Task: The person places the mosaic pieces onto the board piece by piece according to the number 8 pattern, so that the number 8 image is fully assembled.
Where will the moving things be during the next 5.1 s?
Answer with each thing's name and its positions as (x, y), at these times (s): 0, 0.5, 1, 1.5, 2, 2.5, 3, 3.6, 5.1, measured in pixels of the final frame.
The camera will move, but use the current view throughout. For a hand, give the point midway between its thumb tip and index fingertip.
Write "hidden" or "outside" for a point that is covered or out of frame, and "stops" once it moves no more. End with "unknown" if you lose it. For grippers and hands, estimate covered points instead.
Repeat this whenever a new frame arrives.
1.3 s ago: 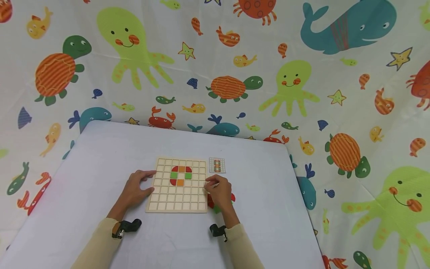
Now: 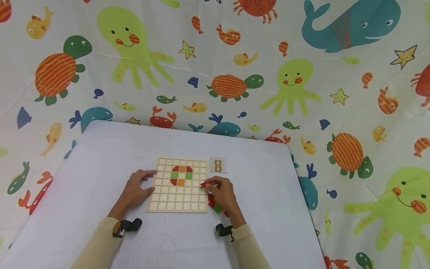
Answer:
red quarter-circle tile: (204, 185) (190, 183) stops
red quarter-circle tile: (211, 197) (211, 197) (211, 197) (211, 197) (211, 197) (211, 197) (211, 196) (212, 196) (198, 187)
right hand: (201, 185) (188, 183) (185, 181) (187, 179) (204, 178) (209, 189) (207, 198) (210, 195) (194, 186)

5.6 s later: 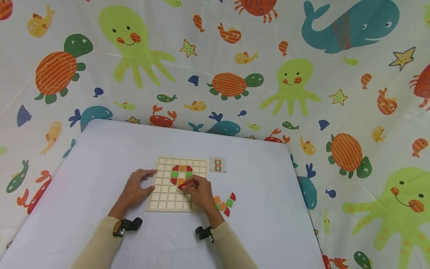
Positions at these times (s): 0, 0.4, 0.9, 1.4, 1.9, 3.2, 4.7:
red quarter-circle tile: (181, 187) (173, 189) stops
orange square tile: (217, 200) (217, 200) (217, 200) (217, 200) (217, 200) (217, 199) (181, 188)
right hand: (178, 186) (170, 188) (169, 188) (184, 185) (211, 188) (215, 199) (178, 187)

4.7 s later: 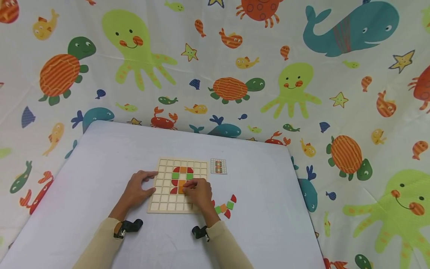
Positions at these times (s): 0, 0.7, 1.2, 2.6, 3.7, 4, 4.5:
red quarter-circle tile: (214, 203) (214, 203) hidden (213, 202) (209, 198) (207, 194) (198, 191)
right hand: (179, 189) (179, 189) (196, 190) (208, 203) (207, 199) (205, 197) (195, 191)

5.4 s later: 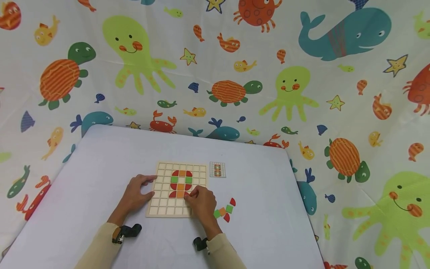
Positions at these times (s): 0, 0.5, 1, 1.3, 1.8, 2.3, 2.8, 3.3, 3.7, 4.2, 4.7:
green square tile: (229, 208) (229, 208) (229, 208) (229, 208) (229, 209) (230, 209) (230, 209) (230, 208) (228, 207) (215, 205) (195, 203)
right hand: (183, 197) (184, 195) (183, 196) (184, 194) (200, 192) (220, 195) (226, 205) (227, 210) (226, 208) (213, 205) (193, 204)

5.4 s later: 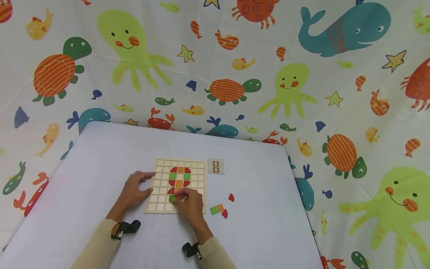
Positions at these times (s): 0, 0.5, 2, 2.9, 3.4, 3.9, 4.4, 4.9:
green square tile: (214, 210) (214, 210) (214, 210) (203, 200) (189, 198) stops
right hand: (169, 198) (167, 198) (208, 209) (201, 200) (186, 196) (183, 197) (182, 198) (196, 197)

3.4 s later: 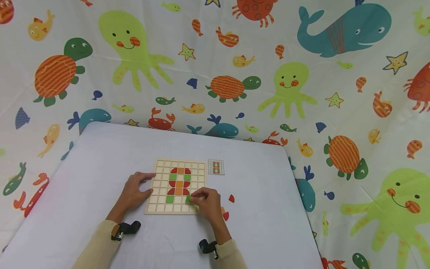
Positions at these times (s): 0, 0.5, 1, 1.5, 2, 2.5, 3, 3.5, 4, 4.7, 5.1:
red quarter-circle tile: (232, 199) (232, 199) (232, 199) (232, 199) (232, 199) (232, 197) (229, 197) (222, 198) (195, 201) (170, 207) (169, 207)
right hand: (186, 197) (183, 198) (182, 199) (196, 198) (223, 196) (226, 198) (224, 200) (219, 197) (192, 199) (167, 205) (167, 206)

